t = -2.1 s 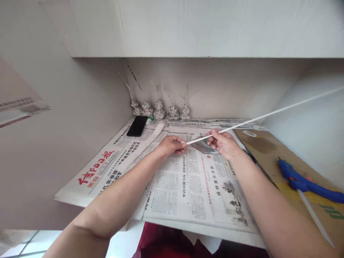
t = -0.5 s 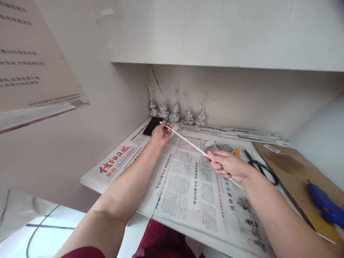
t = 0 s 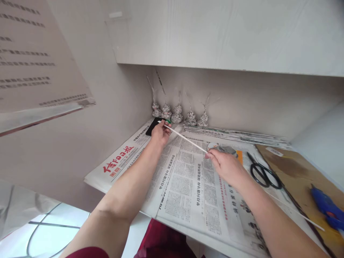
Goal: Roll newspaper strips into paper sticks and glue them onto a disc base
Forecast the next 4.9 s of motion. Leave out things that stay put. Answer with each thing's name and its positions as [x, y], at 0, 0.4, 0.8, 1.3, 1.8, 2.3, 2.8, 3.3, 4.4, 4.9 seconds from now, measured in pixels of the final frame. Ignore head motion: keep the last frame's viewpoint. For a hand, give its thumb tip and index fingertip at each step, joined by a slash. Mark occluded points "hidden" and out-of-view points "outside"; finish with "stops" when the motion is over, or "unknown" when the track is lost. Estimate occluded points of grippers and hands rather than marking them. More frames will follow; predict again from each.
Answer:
long white rolled paper stick: [218, 161] [203, 159] [216, 204] [220, 199] [214, 200] [217, 205] [220, 205] [225, 198] [223, 208] [225, 204]
left hand: [164, 121]/[164, 122] [166, 121]/[166, 122] [177, 124]/[175, 126] [180, 126]/[178, 126] [185, 129]/[184, 130] [188, 131]/[188, 132] [191, 132]/[190, 134] [195, 135]/[193, 136] [200, 140]/[200, 142] [201, 142]/[203, 142]
right hand: [209, 154]/[208, 159] [205, 163]/[208, 172] [212, 185]/[209, 199] [219, 197]/[218, 214] [206, 181]/[208, 190] [212, 186]/[209, 203] [212, 189]/[215, 204] [211, 174]/[209, 185] [212, 181]/[210, 192] [213, 179]/[209, 186]

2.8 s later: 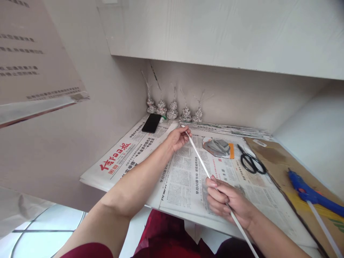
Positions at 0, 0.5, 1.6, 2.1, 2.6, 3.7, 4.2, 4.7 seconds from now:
long white rolled paper stick: [218, 191] [221, 185] [220, 193] [221, 190] [222, 191] [222, 190] [222, 192] [222, 195]
left hand: [188, 127]/[187, 129] [192, 130]/[191, 131] [198, 134]/[197, 136] [198, 136]/[200, 136] [200, 141]/[200, 138] [200, 142]/[202, 137] [199, 139]/[202, 137] [200, 139]/[202, 138]
right hand: [210, 178]/[213, 190] [209, 164]/[207, 174] [210, 171]/[208, 181] [210, 169]/[207, 176] [210, 170]/[207, 177] [210, 170]/[208, 177] [210, 169]/[208, 176] [210, 169]/[209, 179]

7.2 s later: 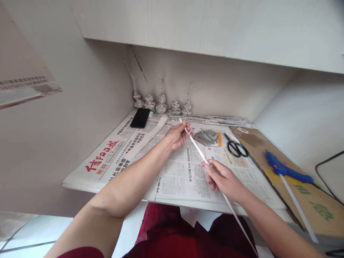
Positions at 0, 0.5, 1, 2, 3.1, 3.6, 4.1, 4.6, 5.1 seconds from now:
long white rolled paper stick: [218, 183] [219, 181] [204, 155] [219, 183] [215, 183] [215, 184] [219, 188] [225, 187] [225, 188]
left hand: [186, 121]/[189, 124] [188, 124]/[191, 127] [189, 126]/[193, 130] [188, 122]/[193, 126] [183, 117]/[187, 121] [182, 117]/[187, 121] [182, 115]/[185, 120] [177, 114]/[181, 117] [186, 120]/[191, 124]
right hand: [206, 164]/[203, 169] [200, 158]/[202, 161] [204, 159]/[204, 162] [209, 158]/[206, 168] unknown

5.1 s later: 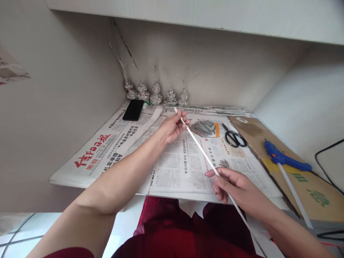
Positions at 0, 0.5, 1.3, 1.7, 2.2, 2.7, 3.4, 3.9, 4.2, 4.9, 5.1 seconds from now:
long white rolled paper stick: [220, 179] [226, 181] [234, 181] [204, 135] [225, 182] [224, 184] stops
left hand: [180, 109]/[185, 113] [202, 128]/[208, 131] [205, 133]/[209, 133] [203, 132]/[202, 133] [203, 131]/[203, 132] [204, 134]/[206, 134] [206, 137]/[206, 134] [205, 135]/[205, 134] [204, 134]/[204, 134] [205, 136]/[206, 134] [206, 136]/[205, 134]
right hand: [215, 176]/[208, 176] [208, 144]/[203, 147] [205, 135]/[203, 134] [205, 138]/[202, 135] [206, 134]/[205, 132] [207, 134]/[204, 132] [206, 132]/[205, 132] [226, 141]/[225, 139] [275, 157]/[276, 154] [298, 164]/[290, 156] [291, 164]/[288, 156]

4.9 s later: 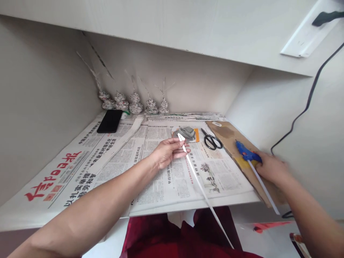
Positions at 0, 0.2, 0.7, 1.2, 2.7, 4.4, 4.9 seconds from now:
blue hot glue gun: [249, 154] [245, 154] [219, 162] hidden [206, 164] [254, 155] [253, 157]
left hand: [184, 143]/[185, 141] [185, 143]/[185, 141] [187, 145]/[186, 142] [191, 149]/[189, 142] [191, 149]/[189, 142] [191, 149]/[190, 146] [189, 147]/[189, 145]
right hand: [260, 158]/[254, 152] [256, 160]/[253, 153] [226, 171]/[224, 171] unknown

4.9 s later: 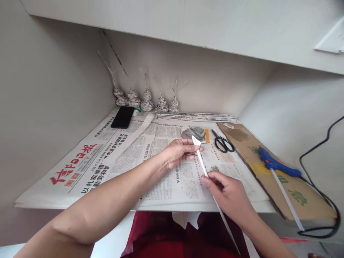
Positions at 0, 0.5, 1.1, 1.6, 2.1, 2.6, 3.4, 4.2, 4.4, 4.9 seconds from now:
long white rolled paper stick: [214, 196] [221, 198] [220, 194] [219, 186] [218, 190] [210, 167] [212, 175] [213, 176] [214, 176] [211, 176]
left hand: [200, 147]/[201, 145] [201, 148]/[201, 147] [201, 147]/[200, 145] [198, 143]/[197, 143] [185, 129]/[185, 131] [206, 153]/[204, 156] [207, 158]/[204, 157] [208, 155]/[203, 154] [207, 156]/[204, 155] [209, 159]/[204, 159]
right hand: [206, 180]/[205, 183] [213, 177]/[213, 190] [212, 177]/[211, 188] [211, 178]/[211, 186] [211, 176]/[207, 186] [210, 171]/[208, 171] [203, 166]/[202, 173] [207, 162]/[205, 174] [208, 160]/[203, 172] [203, 161]/[201, 171]

